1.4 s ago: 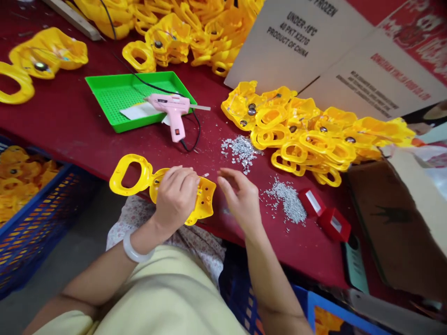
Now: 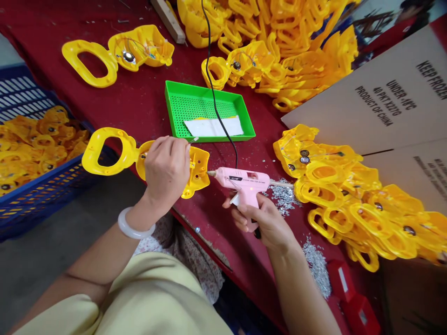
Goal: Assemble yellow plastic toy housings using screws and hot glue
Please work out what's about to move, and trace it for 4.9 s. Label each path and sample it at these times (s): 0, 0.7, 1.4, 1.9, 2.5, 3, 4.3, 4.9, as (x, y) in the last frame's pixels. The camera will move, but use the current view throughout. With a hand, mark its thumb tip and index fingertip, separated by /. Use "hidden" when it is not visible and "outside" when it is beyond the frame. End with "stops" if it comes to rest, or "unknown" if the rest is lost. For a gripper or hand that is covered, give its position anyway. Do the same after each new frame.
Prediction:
pink hot glue gun: (244, 187) (244, 189) (257, 174) (239, 137) stops
yellow toy housing with loop handle: (148, 162) (148, 161) (147, 161) (159, 172) (161, 174) (167, 172) (167, 170) (171, 167)
left hand: (188, 147)/(189, 152) (187, 146)/(188, 153) (189, 148)/(189, 153) (201, 163)/(201, 166) (209, 176)/(207, 179) (213, 182)/(209, 186) (211, 183)/(207, 190) (210, 192)/(215, 193)
right hand: (236, 204)/(228, 203) (232, 208)/(226, 207) (247, 189)/(240, 183) (227, 144)/(228, 147) (226, 180)/(227, 170) (226, 189)/(225, 191) (221, 192)/(221, 194) (224, 189)/(225, 185)

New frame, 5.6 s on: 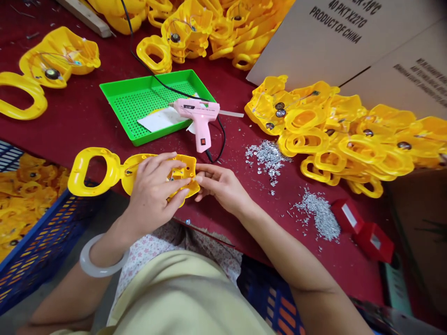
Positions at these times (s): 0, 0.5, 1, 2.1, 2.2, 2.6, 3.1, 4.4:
yellow toy housing with loop handle: (133, 174) (133, 175) (132, 178) (138, 180) (139, 177) (139, 176) (141, 178) (28, 41)
left hand: (186, 188)/(193, 184) (183, 187)/(191, 185) (179, 185)/(186, 186) (137, 185)/(137, 165) (133, 196)/(126, 156) (135, 197)/(127, 153) (134, 197)/(132, 158) (126, 134)/(101, 87)
right hand: (196, 179)/(189, 169) (194, 181)/(190, 170) (203, 174)/(201, 169) (254, 196)/(251, 188) (216, 188)/(212, 174) (256, 160)/(259, 165) (275, 203)/(276, 194) (263, 199)/(256, 202)

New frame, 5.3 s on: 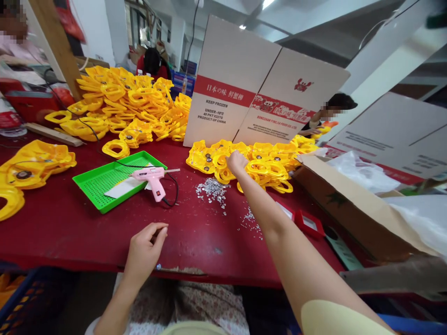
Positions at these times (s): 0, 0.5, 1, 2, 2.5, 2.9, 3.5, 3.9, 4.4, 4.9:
yellow toy housing with loop handle: (234, 155) (231, 153) (229, 156) (221, 178) (206, 214) (204, 219) (203, 227) (199, 247) (197, 245) (196, 243)
yellow toy housing with loop handle: hidden hidden (197, 159) (199, 163) (216, 190) (216, 190) (214, 190) (211, 187) (212, 178) (216, 184)
left hand: (166, 229)/(168, 228) (165, 229)/(168, 229) (166, 231)/(168, 229) (170, 231)/(170, 228) (194, 232)/(191, 218) (195, 231)/(198, 223) (191, 239)/(194, 238) (180, 265)/(187, 262) (181, 265)/(186, 260) (182, 261)/(190, 260)
right hand: (226, 157)/(232, 154) (225, 146)/(227, 148) (237, 153)/(236, 155) (222, 181)/(220, 186) (229, 206)/(227, 209) (211, 214)/(205, 216) (220, 179)/(217, 178) (210, 187)/(213, 183) (212, 175)/(209, 171) (199, 244)/(196, 240)

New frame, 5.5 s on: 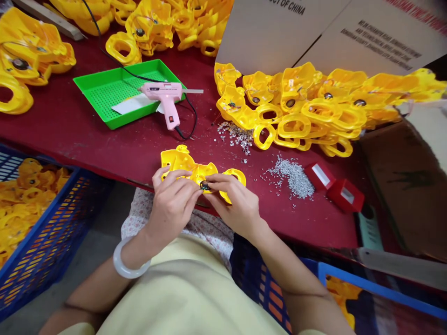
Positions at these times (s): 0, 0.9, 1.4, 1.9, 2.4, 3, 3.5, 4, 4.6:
gray electric screwdriver: (404, 269) (404, 269) (404, 269) (404, 269) (404, 269) (404, 269) (404, 269) outside (425, 268)
left hand: (199, 189)/(199, 194) (197, 191)/(195, 191) (197, 192)/(197, 191) (197, 191)/(196, 190) (196, 191)/(196, 190) (195, 190)/(195, 189) (199, 183)/(198, 179) (213, 137)/(215, 137) (242, 204)/(235, 208)
right hand: (211, 194)/(206, 191) (205, 182)/(203, 182) (203, 183)/(201, 183) (202, 195)/(200, 185) (198, 195)/(203, 191) (199, 191)/(203, 189) unknown

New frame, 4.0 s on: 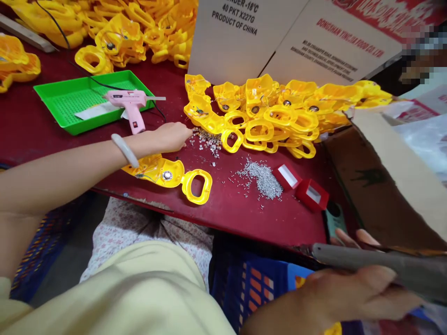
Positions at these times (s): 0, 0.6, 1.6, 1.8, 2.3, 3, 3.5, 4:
yellow toy housing with loop handle: (168, 174) (168, 174) (168, 174) (169, 174) (184, 186) stops
gray electric screwdriver: (388, 269) (287, 258) hidden hidden (229, 169) (221, 163) (208, 159) (206, 157)
left hand: (181, 143)/(184, 143) (187, 205)/(184, 209) (169, 209)/(171, 196) (168, 192)/(171, 163) (182, 197)/(187, 166) (181, 193)/(188, 164) stops
right hand: (372, 254)/(412, 250) (305, 234)/(312, 223) (227, 222)/(212, 214) (247, 201)/(233, 187) (211, 162)/(218, 154) (205, 160)/(211, 154) stops

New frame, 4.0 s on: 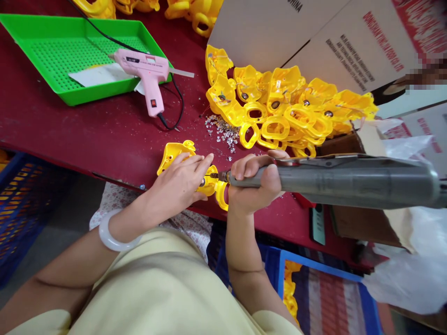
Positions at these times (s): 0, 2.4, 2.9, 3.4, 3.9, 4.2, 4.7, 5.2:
gray electric screwdriver: (335, 181) (371, 255) (375, 260) (400, 291) (379, 318) (374, 311) (350, 228) (321, 213)
left hand: (203, 191)/(213, 157) (225, 150)/(224, 150) (231, 142)/(229, 145) (226, 211)/(227, 212) (215, 222)/(213, 218) (212, 217)/(214, 213) (198, 187)/(211, 162) (198, 186)/(212, 164)
right hand: (269, 164)/(270, 156) (334, 249)/(348, 232) (328, 247)/(341, 229) (410, 305)/(411, 272) (360, 314)/(366, 283) (367, 315)/(367, 283) (294, 201)/(301, 186) (272, 194)/(276, 180)

